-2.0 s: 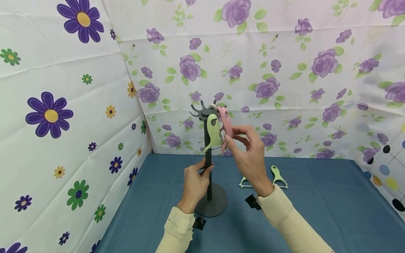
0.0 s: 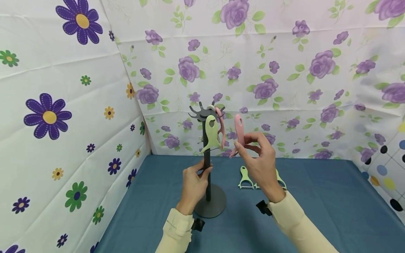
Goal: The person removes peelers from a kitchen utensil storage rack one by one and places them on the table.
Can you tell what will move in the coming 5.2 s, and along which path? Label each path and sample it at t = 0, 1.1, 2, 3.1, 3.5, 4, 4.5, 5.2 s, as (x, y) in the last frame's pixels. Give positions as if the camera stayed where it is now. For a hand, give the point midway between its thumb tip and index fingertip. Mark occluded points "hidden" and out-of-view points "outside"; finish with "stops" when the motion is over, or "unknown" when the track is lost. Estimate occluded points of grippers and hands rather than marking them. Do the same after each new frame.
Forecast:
pink peeler: (240, 134) (250, 141) (261, 146) (269, 148) (272, 150) (275, 151) (277, 153) (281, 155)
right hand: (235, 141) (246, 148) (255, 152) (264, 154) (267, 155) (269, 157) (272, 157) (276, 159)

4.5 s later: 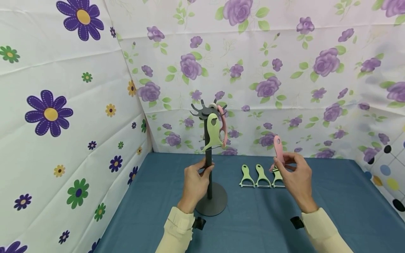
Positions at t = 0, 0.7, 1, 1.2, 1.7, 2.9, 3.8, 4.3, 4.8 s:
pink peeler: (279, 152) (283, 154) (284, 155) (285, 155) (287, 157) (293, 162) (293, 165) stops
right hand: (274, 156) (278, 158) (279, 159) (280, 159) (282, 161) (288, 164) (289, 168) stops

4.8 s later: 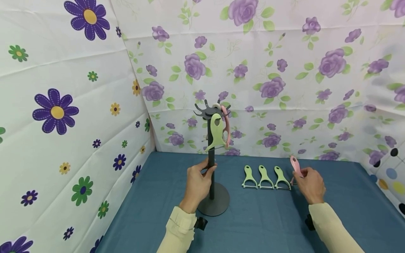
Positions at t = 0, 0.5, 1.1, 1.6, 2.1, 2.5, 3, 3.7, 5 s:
right hand: (293, 172) (294, 173) (293, 173) (294, 175) (293, 176) (292, 177) (291, 178) (292, 176) (287, 165)

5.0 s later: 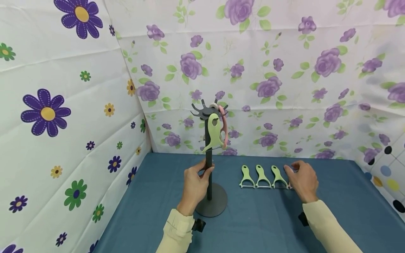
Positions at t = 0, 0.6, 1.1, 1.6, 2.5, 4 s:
right hand: (284, 165) (282, 161) (277, 158) (272, 155) (260, 147) (244, 145)

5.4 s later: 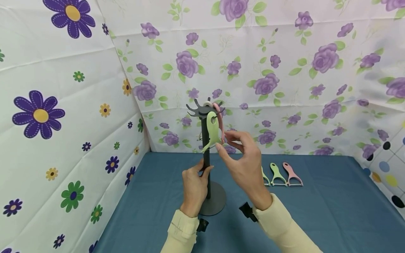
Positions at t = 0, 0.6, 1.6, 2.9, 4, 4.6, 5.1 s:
light green peeler: (213, 131) (213, 131) (211, 131) (214, 129) (220, 130) (226, 132) (231, 134)
right hand: (218, 139) (212, 138) (206, 137) (209, 135) (215, 137) (220, 138) (225, 139)

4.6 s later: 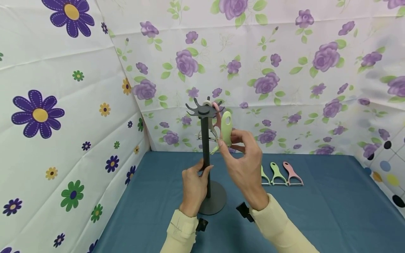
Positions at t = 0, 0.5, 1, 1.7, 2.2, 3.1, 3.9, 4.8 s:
light green peeler: (226, 131) (231, 134) (234, 135) (242, 137) (245, 138) (253, 140) (260, 143) (263, 144)
right hand: (220, 138) (224, 139) (228, 140) (236, 141) (239, 142) (246, 144) (253, 146) (257, 148)

